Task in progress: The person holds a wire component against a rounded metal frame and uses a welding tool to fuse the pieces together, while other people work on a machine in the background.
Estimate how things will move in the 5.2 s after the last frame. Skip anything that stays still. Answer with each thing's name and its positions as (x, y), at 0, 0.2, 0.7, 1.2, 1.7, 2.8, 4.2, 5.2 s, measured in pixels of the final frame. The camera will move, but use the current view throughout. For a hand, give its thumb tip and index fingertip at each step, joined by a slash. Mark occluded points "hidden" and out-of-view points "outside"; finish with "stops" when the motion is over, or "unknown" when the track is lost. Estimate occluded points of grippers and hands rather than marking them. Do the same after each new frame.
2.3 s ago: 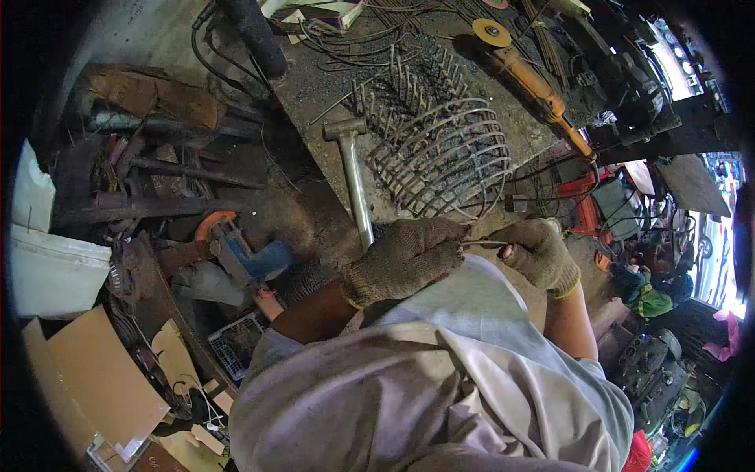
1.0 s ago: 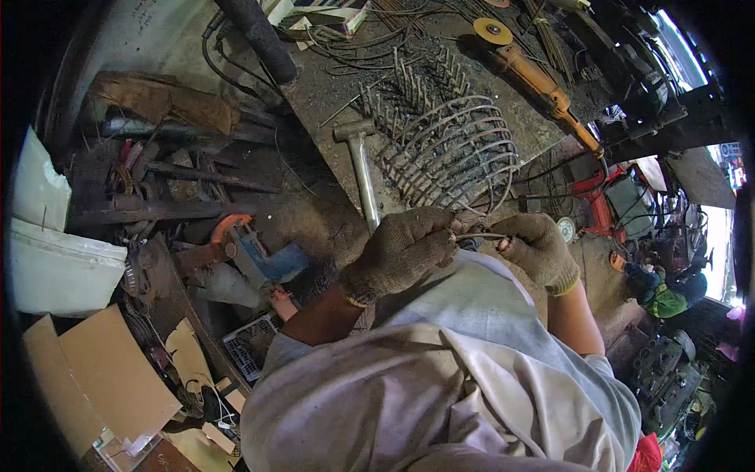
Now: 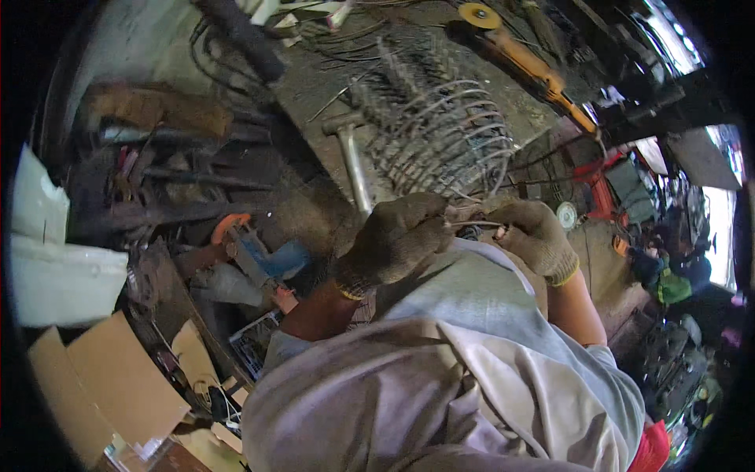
curved metal rod: (474, 223) (466, 222) (470, 224) (520, 209) (515, 207) (530, 213) (601, 262) (669, 343)
orange angle grinder: (526, 63) (526, 63) (526, 63) (518, 62) (504, 72) (512, 76) (512, 76) hidden
left hand: (444, 222)/(440, 225) (437, 226)/(437, 214) (427, 231)/(428, 218) (487, 234)/(480, 223) (502, 249)/(490, 249) (520, 250)/(506, 239) (581, 255)/(576, 245) (687, 309)/(673, 318)
right hand: (494, 236)/(485, 220) (491, 235)/(481, 218) (509, 237)/(494, 213) (556, 118)/(559, 115) (529, 146)/(524, 139) (558, 119)/(557, 96) (617, 291)/(610, 276) (664, 368)/(663, 349)

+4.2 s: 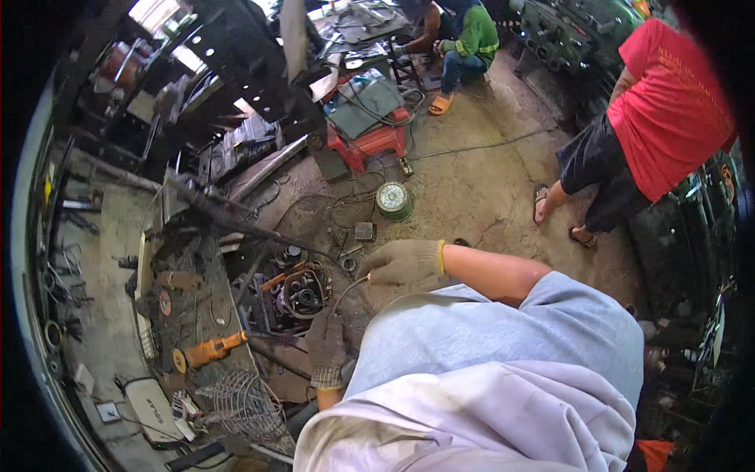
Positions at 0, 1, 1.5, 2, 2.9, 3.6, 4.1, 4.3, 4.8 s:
curved metal rod: (346, 290) (523, 69) (519, 28) (526, 27) outside outside outside outside outside
left hand: (336, 317)/(334, 310) (464, 49)/(483, 69) (465, 30)/(476, 43) (485, 37)/(485, 43) (490, 15)/(486, 14) (475, 15)/(470, 19) (462, 14)/(461, 22) (456, 11)/(453, 18) (435, 1)/(432, 7)
right hand: (372, 281)/(366, 274) (561, 71)/(534, 76) (549, 37)/(532, 35) (541, 32)/(536, 35) (517, 2)/(517, 6) outside outside outside outside

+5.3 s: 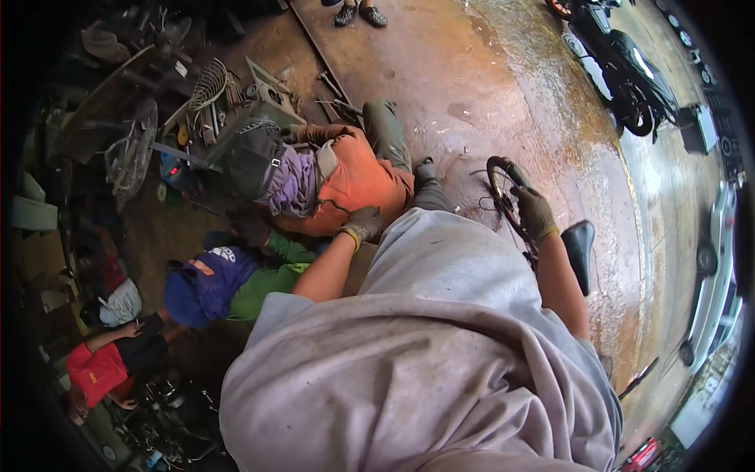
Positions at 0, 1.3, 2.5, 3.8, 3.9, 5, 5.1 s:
curved metal rod: (494, 197) outside (209, 9) (186, 24) (185, 22) (188, 15) (187, 15)
left hand: (383, 220)/(375, 217) (384, 63)/(385, 68) (192, 23)/(194, 27) (177, 25)/(164, 31) (177, 24)/(163, 29) (179, 21)/(169, 25) (179, 23)/(170, 25)
right hand: (516, 196)/(513, 194) outside (204, 2)/(208, 5) (190, 19)/(196, 22) (189, 18)/(195, 21) (185, 11)/(184, 19) (181, 14)/(182, 22)

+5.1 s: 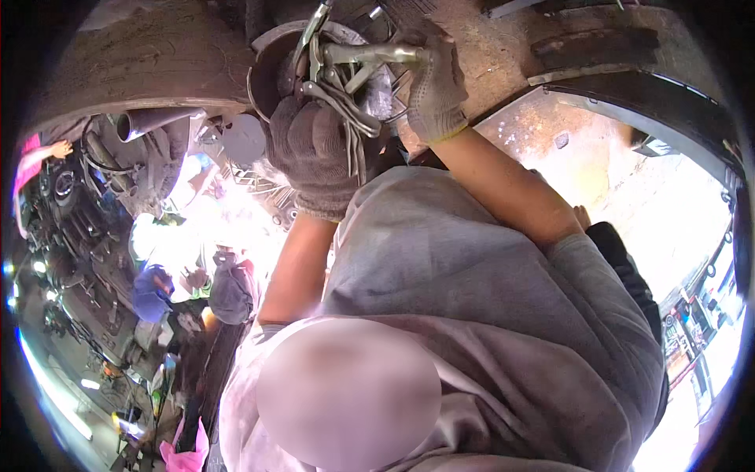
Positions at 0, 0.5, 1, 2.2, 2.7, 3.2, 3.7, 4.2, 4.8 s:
curved metal rod: (395, 114) hidden hidden hidden hidden hidden hidden (531, 133) (675, 245)
left hand: (356, 110)/(332, 99) (354, 103)/(328, 102) (378, 90)/(335, 85) (377, 107)/(327, 101) (374, 119)/(324, 111) (348, 134)/(339, 115) (354, 145)/(346, 125) (233, 288)/(240, 272) (643, 254)/(668, 247)
right hand: (441, 39)/(422, 26) (370, 18)/outside (391, 88)/(393, 81) (370, 27)/(351, 13) (382, 99)/(379, 83) (385, 91)/(370, 62) (394, 81)/(391, 86) (572, 86)/(556, 62) (715, 300)/(729, 267)

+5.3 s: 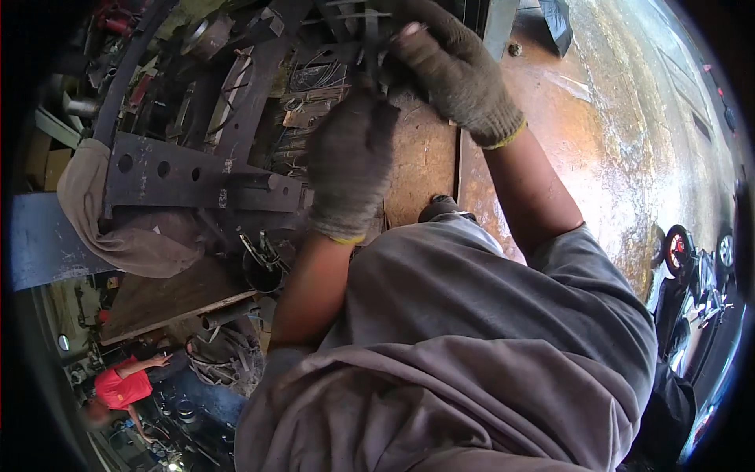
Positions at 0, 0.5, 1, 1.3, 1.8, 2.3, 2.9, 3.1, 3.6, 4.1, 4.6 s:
curved metal rod: (372, 57) (375, 115) (363, 133) (377, 202) (345, 255) (322, 279) hidden hidden hidden hidden hidden
left hand: (391, 107)/(381, 94) (342, 108)/(353, 93) (318, 125)/(325, 120) (370, 273)/(365, 246) (316, 309)/(302, 303) (303, 279)/(281, 279) (305, 267)/(280, 266) (300, 269)/(279, 266) (304, 268)/(282, 267) (295, 267)/(280, 270) (296, 263)/(282, 269)
right hand: (423, 25)/(397, 5) (430, 88)/(404, 90) (445, 72)/(398, 91) (399, 148)/(393, 167) (337, 216)/(343, 229) (329, 252)/(318, 248) (327, 247)/(320, 245) (325, 248)/(322, 245) (323, 239)/(320, 233) (293, 203)/(284, 203) (263, 213)/(259, 211)

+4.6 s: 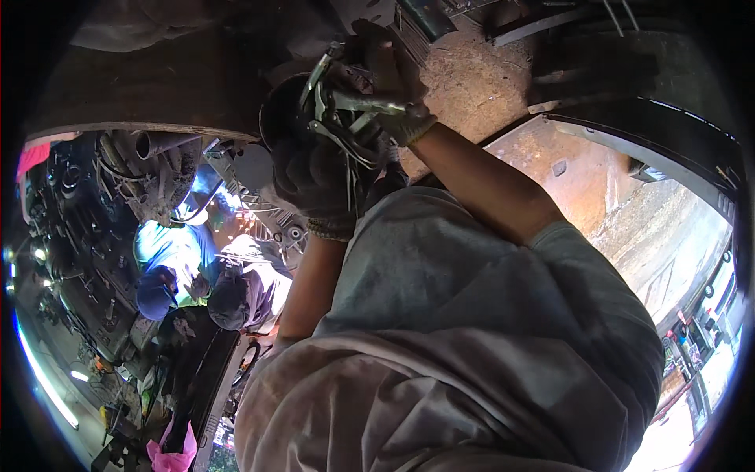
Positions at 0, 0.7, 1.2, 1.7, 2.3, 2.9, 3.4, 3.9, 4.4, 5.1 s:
curved metal rod: hidden hidden hidden hidden hidden hidden hidden (424, 170) (558, 217) (697, 267)
left hand: (348, 140)/(327, 139) (349, 148)/(324, 136) (335, 142)/(326, 141) (349, 137)/(326, 140) (350, 141)/(330, 141) (345, 135)/(329, 142) (354, 143)/(324, 136) (334, 202)/(326, 192) (442, 219)/(449, 208) (673, 271)/(669, 260)
right hand: (373, 45)/(359, 28) (403, 65)/(386, 54) (359, 58)/(347, 45) (353, 44)/(342, 27) (403, 55)/(374, 51) (328, 75)/(345, 41) (367, 108)/(374, 98) (439, 106)/(421, 91) (658, 196)/(646, 156) (681, 292)/(677, 270)

